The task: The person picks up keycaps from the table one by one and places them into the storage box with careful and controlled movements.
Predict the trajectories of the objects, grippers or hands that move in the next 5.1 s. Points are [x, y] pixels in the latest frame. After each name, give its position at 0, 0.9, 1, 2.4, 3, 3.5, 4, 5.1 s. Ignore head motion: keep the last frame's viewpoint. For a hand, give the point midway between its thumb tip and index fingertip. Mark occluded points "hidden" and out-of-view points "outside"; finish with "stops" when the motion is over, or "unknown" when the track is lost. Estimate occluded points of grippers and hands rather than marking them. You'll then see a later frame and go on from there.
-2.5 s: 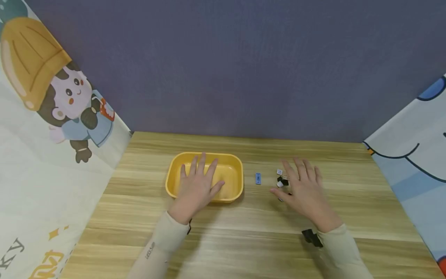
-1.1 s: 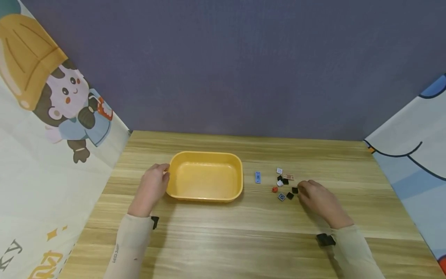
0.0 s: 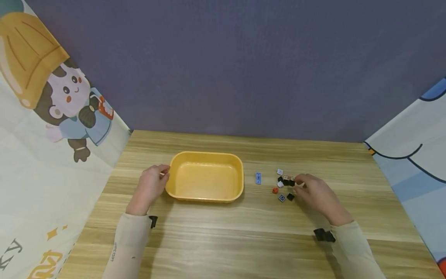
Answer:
black keycap: [292, 184] [247, 168] [244, 169] [229, 196] stops
long blue keycap: [259, 178] [259, 178] [259, 178] [259, 178] [259, 178] [258, 178] [257, 174] [218, 165]
right hand: [298, 186] [251, 172] [248, 171] [261, 172] [264, 179] [262, 180] [261, 175] [221, 167]

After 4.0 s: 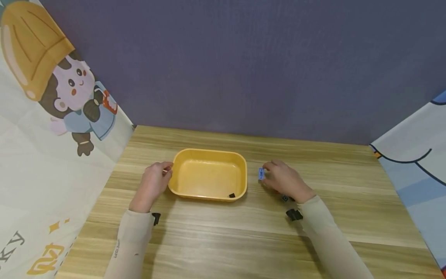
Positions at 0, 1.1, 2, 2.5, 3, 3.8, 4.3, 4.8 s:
long blue keycap: [261, 174] [223, 164] [230, 180] stops
long pink patterned keycap: [293, 178] [293, 178] [293, 178] [293, 178] [294, 178] [271, 163] [232, 161] [219, 179]
right hand: [265, 175] [225, 166] [280, 169] [301, 178] [301, 180] [279, 168] [238, 164] [224, 165]

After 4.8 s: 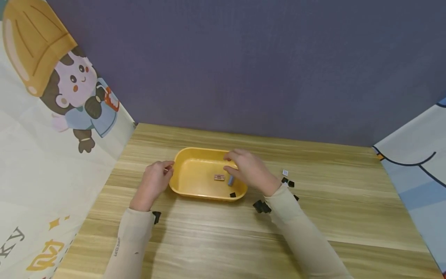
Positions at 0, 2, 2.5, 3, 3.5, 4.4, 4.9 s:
black keycap: [291, 184] [291, 183] [273, 170] [223, 167] [225, 186] stops
right hand: [225, 165] [297, 185] [279, 174] [228, 171] [218, 173] [277, 181] [301, 198]

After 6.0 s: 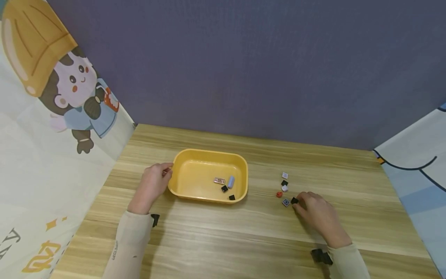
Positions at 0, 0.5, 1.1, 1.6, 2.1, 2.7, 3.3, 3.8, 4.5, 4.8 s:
black keycap: [295, 201] [282, 189] [243, 173] [235, 174] [235, 193] stops
right hand: [299, 205] [285, 194] [247, 177] [238, 178] [242, 176] [263, 175] [290, 179] stops

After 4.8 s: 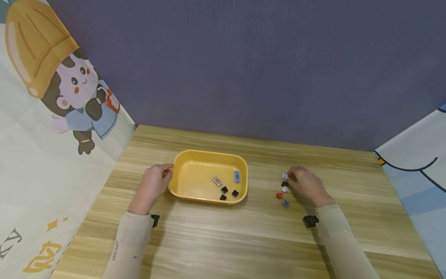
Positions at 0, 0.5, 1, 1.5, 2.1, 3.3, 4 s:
white square keycap: [285, 176] [283, 172] [262, 165] [245, 168] [229, 186] stops
right hand: [291, 179] [289, 176] [267, 168] [250, 171] [259, 170] [292, 187] [287, 186]

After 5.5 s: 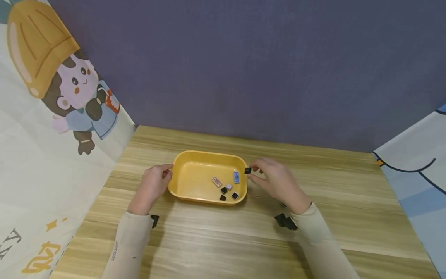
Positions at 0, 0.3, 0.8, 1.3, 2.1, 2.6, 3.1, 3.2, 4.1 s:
black keycap: [248, 170] [244, 171] [231, 191] stops
small red keycap: [278, 196] [278, 196] [278, 196] [278, 196] [278, 195] [278, 195] [277, 192] [276, 189] [244, 175]
right hand: [251, 174] [247, 174] [263, 173] [285, 185] [283, 200] [282, 199] [281, 196] [280, 194] [248, 179]

